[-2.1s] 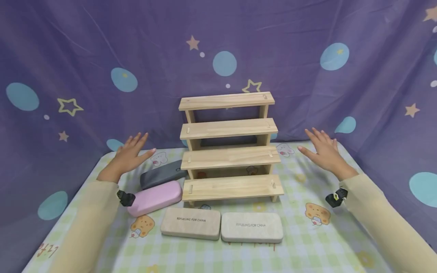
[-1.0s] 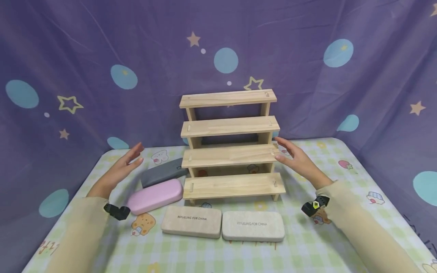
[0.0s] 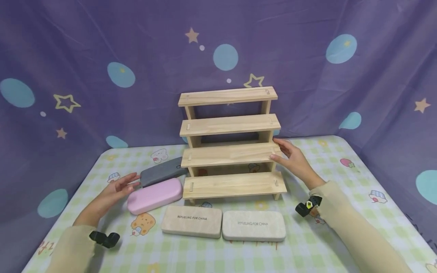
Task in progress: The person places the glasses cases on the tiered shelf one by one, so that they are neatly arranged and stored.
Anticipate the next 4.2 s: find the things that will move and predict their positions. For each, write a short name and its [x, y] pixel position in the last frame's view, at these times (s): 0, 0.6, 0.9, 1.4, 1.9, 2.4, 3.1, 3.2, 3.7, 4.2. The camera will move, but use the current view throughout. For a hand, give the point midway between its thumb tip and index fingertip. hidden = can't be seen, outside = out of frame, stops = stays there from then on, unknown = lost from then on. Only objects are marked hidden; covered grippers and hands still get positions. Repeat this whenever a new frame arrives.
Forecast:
pink glasses case: [155, 196] [155, 196] [155, 197] [155, 196] [155, 196] [153, 195] [147, 185] [146, 182] [146, 170] [157, 147]
left hand: [131, 180] [134, 194] [135, 196] [137, 198] [138, 199] [137, 197] [127, 186] [127, 184] [128, 170] [136, 147]

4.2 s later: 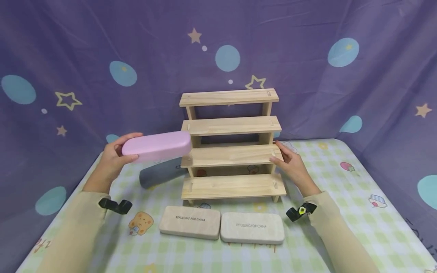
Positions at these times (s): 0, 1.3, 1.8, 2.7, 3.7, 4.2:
pink glasses case: [157, 146] [198, 101] [212, 92] [226, 89] stops
left hand: [136, 145] [178, 98] [191, 90] [207, 85] stops

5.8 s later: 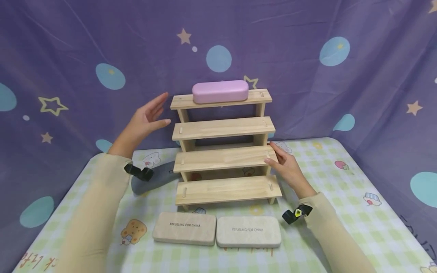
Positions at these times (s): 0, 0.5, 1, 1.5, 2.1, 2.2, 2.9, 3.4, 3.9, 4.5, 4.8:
dark gray glasses case: [157, 177] [157, 177] [157, 177] [157, 177] [154, 178] [154, 178] [154, 176] [154, 176] [154, 175] [140, 168] [135, 163]
left hand: [164, 107] [141, 144] [140, 165] [138, 172] [139, 175] [139, 176] [141, 179] [142, 180] [138, 178] [124, 169] [118, 162]

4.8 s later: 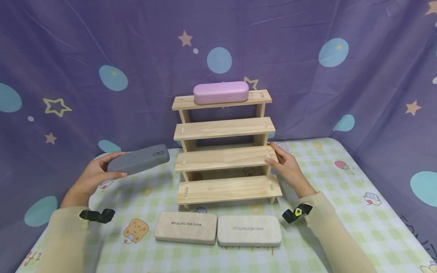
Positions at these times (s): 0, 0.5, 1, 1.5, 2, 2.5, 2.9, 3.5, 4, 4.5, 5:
dark gray glasses case: [139, 160] [136, 153] [154, 138] [182, 131] [202, 122] [215, 119] [220, 121] [223, 121] stops
left hand: [121, 162] [118, 154] [135, 139] [163, 131] [182, 121] [196, 118] [202, 119] [205, 119] [205, 120] [204, 120] [182, 121]

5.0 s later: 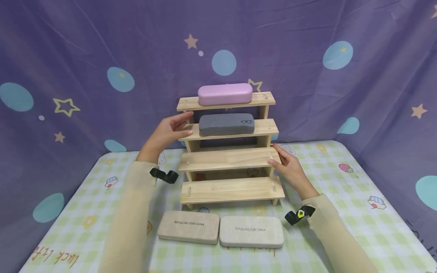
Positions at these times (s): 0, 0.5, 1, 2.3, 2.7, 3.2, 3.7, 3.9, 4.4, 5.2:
beige glasses case with dark lettering: [189, 227] [189, 227] [189, 227] [189, 227] [189, 227] [188, 227] [189, 227] [188, 227] [184, 220] [200, 195]
left hand: [187, 122] [176, 151] [174, 183] [169, 217] [171, 219] [172, 223] [172, 224] [171, 223] [166, 217] [181, 192]

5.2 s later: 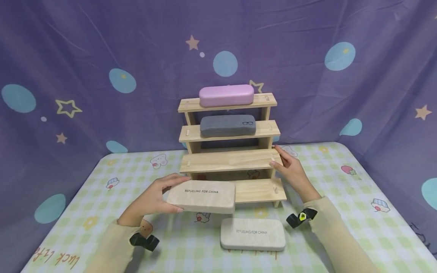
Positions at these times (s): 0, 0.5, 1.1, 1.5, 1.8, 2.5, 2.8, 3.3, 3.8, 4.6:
beige glasses case with dark lettering: [201, 196] [212, 179] [225, 163] [229, 158] stops
left hand: [182, 193] [193, 178] [205, 163] [210, 158] [211, 156] [211, 154] [209, 154] [199, 157] [197, 167] [217, 205]

